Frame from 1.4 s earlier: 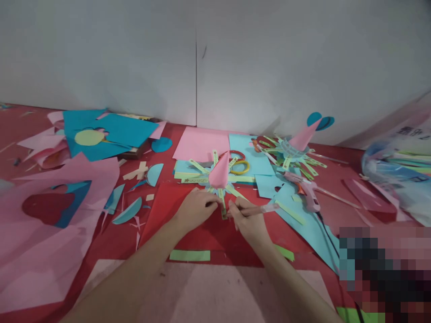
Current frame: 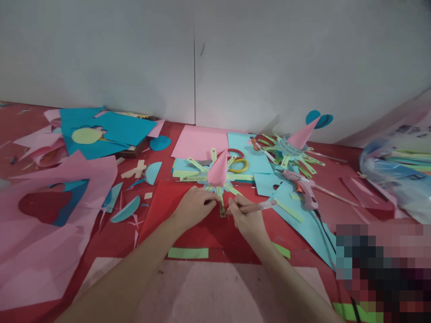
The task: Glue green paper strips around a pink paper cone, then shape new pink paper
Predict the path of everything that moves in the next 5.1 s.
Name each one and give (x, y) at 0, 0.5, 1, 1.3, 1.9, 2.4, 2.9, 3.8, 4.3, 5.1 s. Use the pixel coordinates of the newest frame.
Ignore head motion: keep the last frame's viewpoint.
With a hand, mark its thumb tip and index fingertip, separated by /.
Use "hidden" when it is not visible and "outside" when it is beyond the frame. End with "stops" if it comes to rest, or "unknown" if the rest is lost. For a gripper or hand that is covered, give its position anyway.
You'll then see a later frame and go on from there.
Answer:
pink paper cone with green strips: (217, 176) (217, 176) (219, 176) (222, 177) (226, 177) (223, 180) stops
pink pen: (251, 208) (262, 204) (282, 198) (283, 198) (286, 198) (285, 198) (268, 201) (251, 202) stops
left hand: (212, 200)/(220, 205) (212, 200)/(221, 207) (206, 184)/(213, 178) (227, 156)/(223, 149) (233, 146)/(232, 149) (203, 177)/(208, 173) (205, 182)/(211, 185) (210, 185)/(215, 191) stops
right hand: (230, 200)/(240, 214) (241, 194)/(247, 208) (267, 184)/(270, 198) (267, 185)/(270, 199) (269, 184)/(273, 197) (267, 184)/(271, 197) (248, 188)/(251, 203) (232, 192)/(235, 205) stops

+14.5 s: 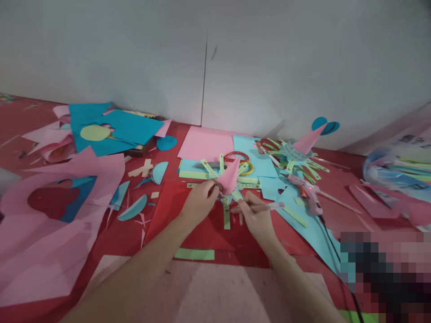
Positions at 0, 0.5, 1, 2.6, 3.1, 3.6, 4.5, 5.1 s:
pink pen: (257, 207) (262, 213) (265, 212) (254, 212) (251, 212) (248, 212) (244, 214) (269, 209)
left hand: (217, 187)/(222, 193) (217, 187)/(221, 193) (223, 193)/(229, 195) (211, 186)/(220, 180) (211, 190)/(220, 191) (212, 190)/(221, 192) (207, 187)/(213, 184) (214, 192)/(225, 193)
right hand: (238, 200)/(246, 211) (243, 196)/(247, 213) (242, 197)/(249, 213) (243, 196)/(246, 184) unknown

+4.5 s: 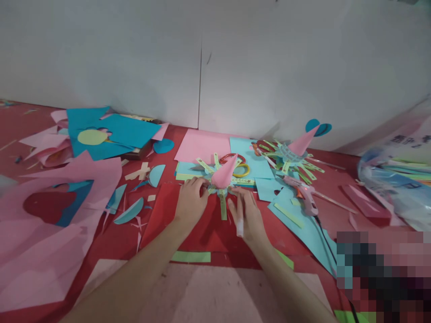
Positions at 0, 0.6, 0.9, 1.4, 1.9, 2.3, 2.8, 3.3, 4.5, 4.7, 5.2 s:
pink pen: (240, 215) (264, 210) (258, 206) (255, 207) stops
left hand: (204, 189)/(209, 186) (210, 194)/(221, 195) (210, 195)/(220, 198) (211, 194)/(221, 198) stops
right hand: (235, 199)/(234, 194) (247, 193)/(237, 197) (238, 194)/(243, 206) (235, 196)/(239, 209) stops

